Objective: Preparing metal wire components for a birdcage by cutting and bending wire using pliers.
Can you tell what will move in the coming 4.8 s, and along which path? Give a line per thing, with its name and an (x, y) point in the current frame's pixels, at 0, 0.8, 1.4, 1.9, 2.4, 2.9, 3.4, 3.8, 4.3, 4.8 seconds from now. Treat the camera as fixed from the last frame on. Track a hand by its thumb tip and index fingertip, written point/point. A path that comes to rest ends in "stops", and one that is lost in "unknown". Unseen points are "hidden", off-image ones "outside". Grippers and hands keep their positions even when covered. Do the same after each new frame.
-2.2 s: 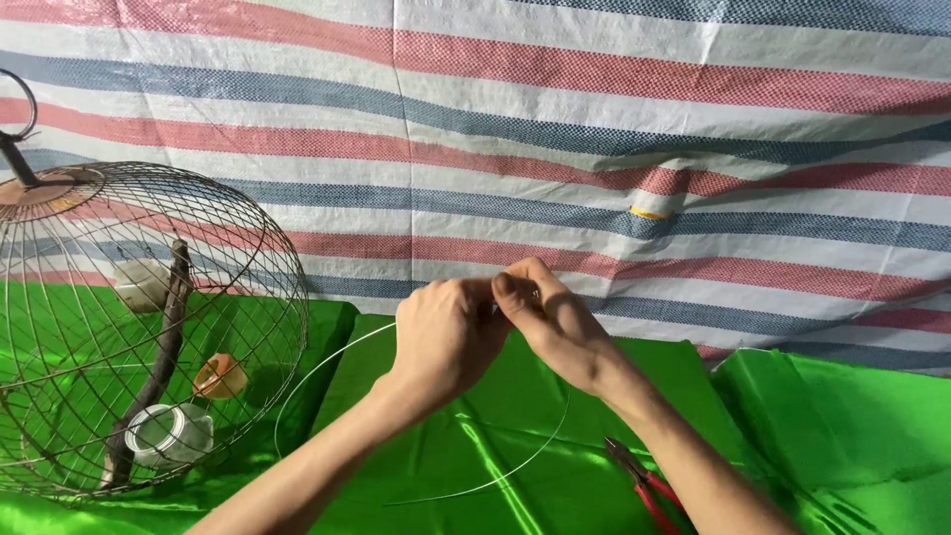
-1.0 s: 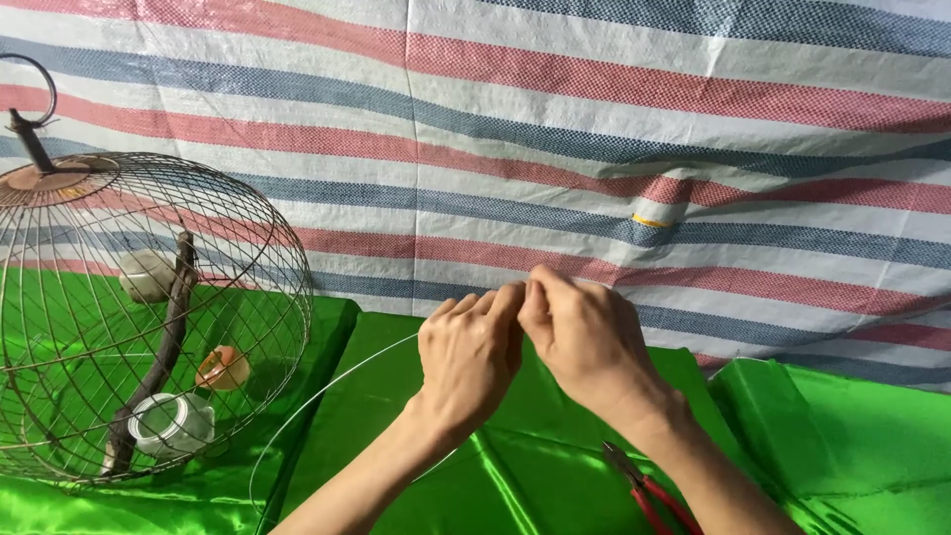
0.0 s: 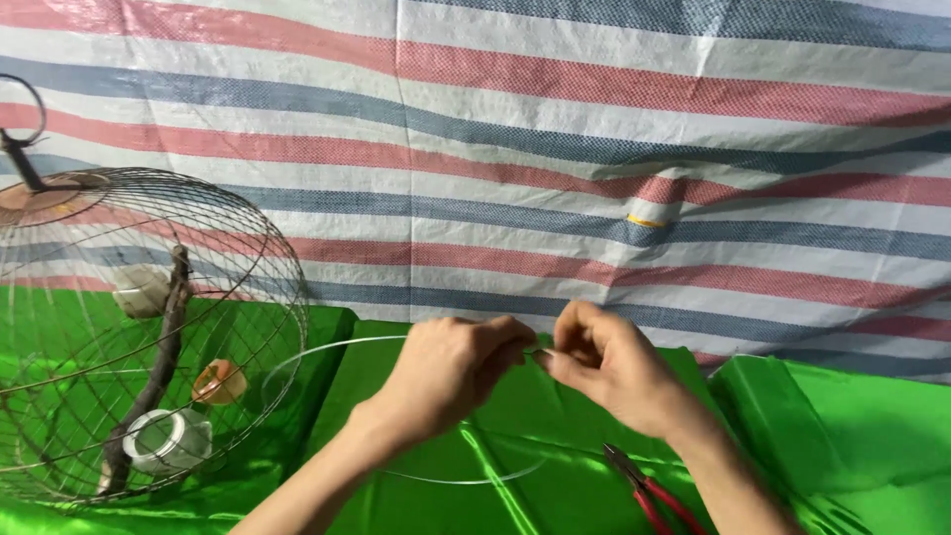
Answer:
thin silver wire loop: (364, 339) (366, 330) (361, 329) (360, 327) (484, 337) (494, 343) (495, 341) (497, 337) (493, 343) (485, 340)
left hand: (525, 343)/(527, 344) (532, 384)/(553, 370) (512, 388)/(515, 383) (511, 378)/(522, 375) (537, 404)/(535, 404) (523, 474)/(531, 449) (529, 470)/(522, 457) (533, 466)/(528, 463) (517, 481)/(523, 464) (522, 476)/(514, 469)
right hand: (542, 360)/(555, 352) (552, 407)/(552, 425) (534, 396)/(516, 411) (535, 404)/(507, 413) (531, 429)/(516, 432) (546, 448)/(533, 447) (533, 452)/(518, 440) (541, 439)/(512, 436) (616, 486)/(614, 468) (654, 531)/(663, 493)

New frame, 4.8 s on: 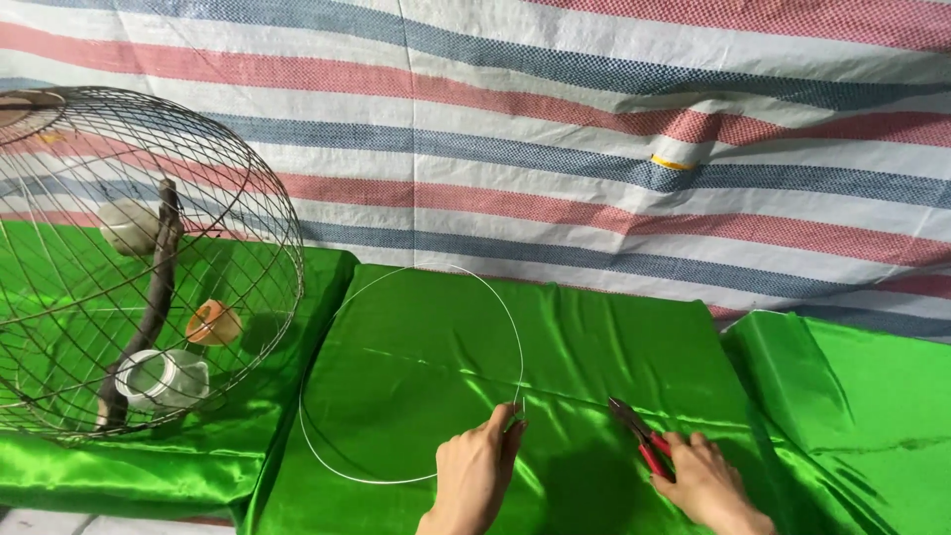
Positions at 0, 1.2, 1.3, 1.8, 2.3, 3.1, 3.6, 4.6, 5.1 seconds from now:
thin silver wire loop: (487, 287) (468, 276) (468, 276) (463, 274) (463, 272) (470, 278) (484, 284) (496, 315) (498, 306)
red-handled pliers: (648, 440) (489, 424) (488, 420) (471, 414) (462, 407) (518, 422) (549, 464) (578, 463) (582, 469)
left hand: (521, 425)/(512, 417) (472, 397)/(462, 380) (471, 398)/(461, 380) (461, 397)/(453, 384) (458, 401)/(451, 389) (479, 400)/(474, 404) (512, 420)/(509, 426) (525, 443)/(526, 440) (533, 428)/(541, 443)
right hand: (651, 478)/(662, 443) (500, 455)/(501, 400) (496, 455)/(496, 393) (483, 447)/(484, 383) (495, 460)/(485, 395) (528, 461)/(513, 437) (551, 480)/(549, 477) (566, 472)/(572, 496) (571, 478)/(570, 490)

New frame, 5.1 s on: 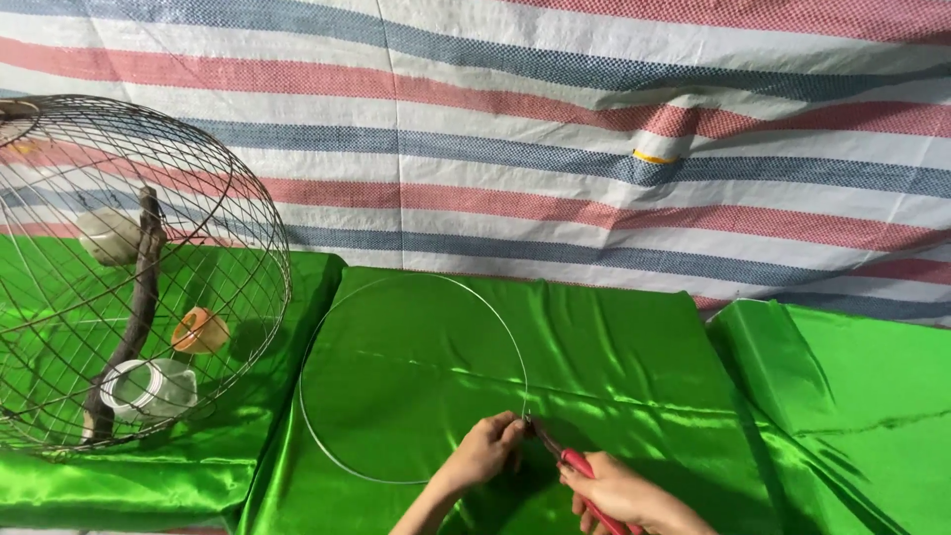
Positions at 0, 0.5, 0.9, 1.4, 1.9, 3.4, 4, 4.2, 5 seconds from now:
thin silver wire loop: (486, 303) (487, 286) (480, 276) (474, 278) (477, 281) (436, 298) (553, 332) (494, 351) (637, 382)
red-handled pliers: (566, 456) (563, 451) (564, 443) (561, 437) (595, 439) (561, 397) (555, 394) (555, 394) (550, 406)
left hand: (524, 422)/(532, 436) (513, 431)/(528, 425) (511, 431)/(526, 418) (513, 415)/(529, 424) (525, 407)/(538, 412) (520, 372)/(527, 366) (508, 378)/(519, 363) (508, 377)/(514, 360) (505, 374)/(512, 372)
right hand: (562, 470)/(562, 481) (562, 472)/(564, 467) (565, 470)/(565, 447) (565, 464)/(561, 436) (593, 465)/(592, 437) (561, 438)/(582, 379) (562, 447)/(576, 375) (565, 448)/(576, 394) (555, 456)/(547, 415)

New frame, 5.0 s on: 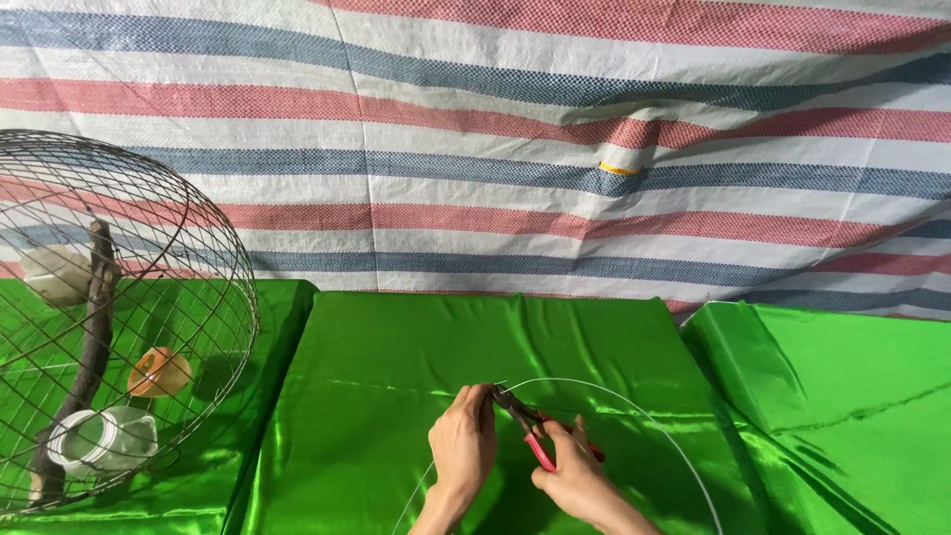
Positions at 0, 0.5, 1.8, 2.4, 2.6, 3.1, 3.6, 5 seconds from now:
thin silver wire loop: (617, 394) (603, 377) (572, 351) (570, 348) (458, 359) (465, 287) (458, 277) (496, 260)
red-handled pliers: (532, 424) (535, 426) (546, 424) (544, 426) (544, 434) (584, 447) (555, 437) (527, 437)
left hand: (485, 395)/(491, 392) (487, 405)/(497, 399) (495, 418)/(511, 420) (492, 413)/(504, 423) (487, 404)/(500, 407) (488, 417)/(513, 413) (497, 411)/(513, 414) (487, 408)/(478, 419)
right hand: (540, 476)/(530, 433) (546, 475)/(538, 443) (569, 470)/(558, 394) (567, 485)/(554, 403) (567, 489)/(563, 407) (595, 489)/(586, 421) (559, 473)/(559, 415) (524, 482)/(523, 420)

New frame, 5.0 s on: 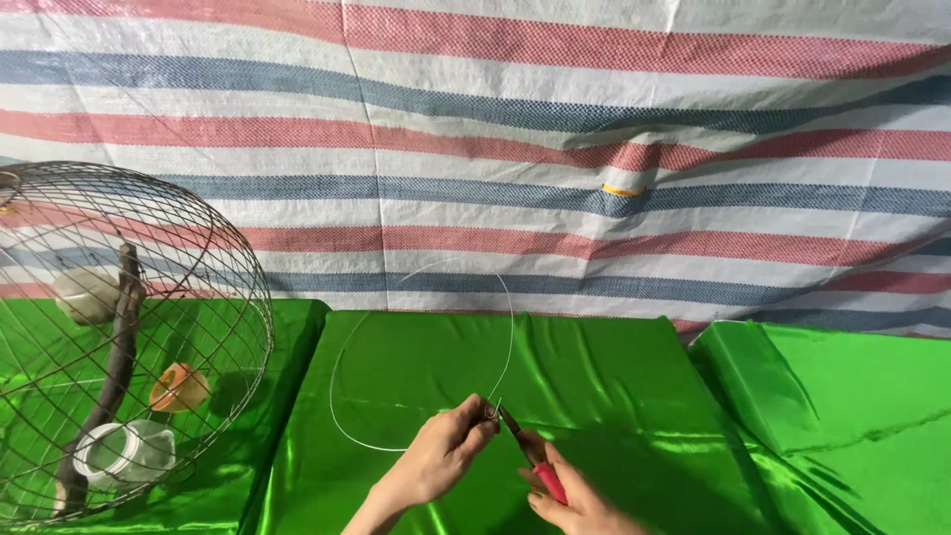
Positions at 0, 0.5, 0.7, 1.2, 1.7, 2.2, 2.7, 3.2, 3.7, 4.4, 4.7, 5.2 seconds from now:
thin silver wire loop: (501, 279) (508, 282) (507, 287) (508, 290) (506, 286) (500, 288) (446, 292) (448, 312) (450, 314) (449, 308) (462, 302) (461, 294)
red-handled pliers: (532, 453) (518, 443) (552, 460) (558, 487) (577, 485) (577, 485) (577, 485) (577, 485) (577, 485) (577, 485) (577, 485) (576, 492)
left hand: (493, 424)/(484, 435) (472, 424)/(470, 428) (478, 436)/(484, 432) (472, 477)/(505, 444) (500, 458)/(496, 450) (498, 455)/(510, 440) (498, 432)/(514, 431) (506, 424)/(505, 440) (503, 412)/(505, 424) (503, 397)/(504, 411) (508, 397)/(508, 412) (497, 385)/(492, 399)
right hand: (530, 501)/(529, 438) (524, 487)/(524, 422) (583, 508)/(558, 434) (580, 528)/(572, 459) (522, 450)/(515, 439) (514, 448)/(514, 444) (511, 452)/(501, 440) (519, 448)/(511, 446) (525, 442)/(517, 431) (557, 454)/(552, 434) outside/(594, 473) outside/(593, 462)

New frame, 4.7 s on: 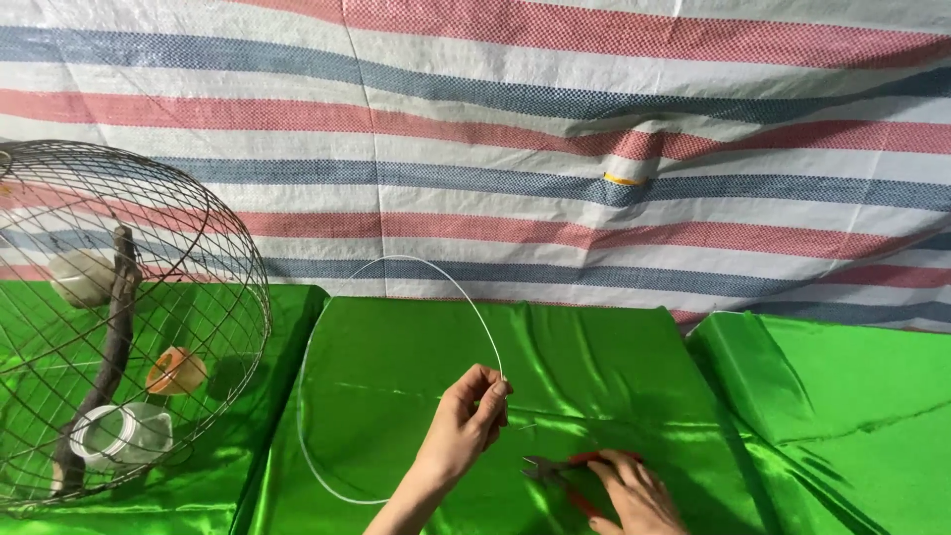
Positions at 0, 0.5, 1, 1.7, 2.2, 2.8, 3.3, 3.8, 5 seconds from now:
thin silver wire loop: (461, 288) (460, 280) (451, 256) (440, 267) (439, 277) (436, 268) (486, 253) (486, 268) (503, 249)
red-handled pliers: (568, 474) (571, 477) (579, 466) (538, 386) (526, 386) (536, 395) (537, 417) (570, 420) (674, 463)
left hand: (505, 384)/(505, 399) (495, 371)/(489, 386) (500, 363)/(498, 374) (480, 310)/(479, 327) (486, 319)/(482, 335) (487, 327)/(479, 346) (501, 353)/(493, 370) (490, 352)/(483, 368) (501, 395)/(497, 407)
right hand: (591, 522)/(588, 460) (599, 530)/(588, 449) (628, 477)/(596, 455) (545, 423)/(558, 360) (540, 410)/(549, 361) (546, 416)/(547, 384) (551, 441)/(540, 447) (585, 454)/(580, 409) (576, 433)/(564, 403)

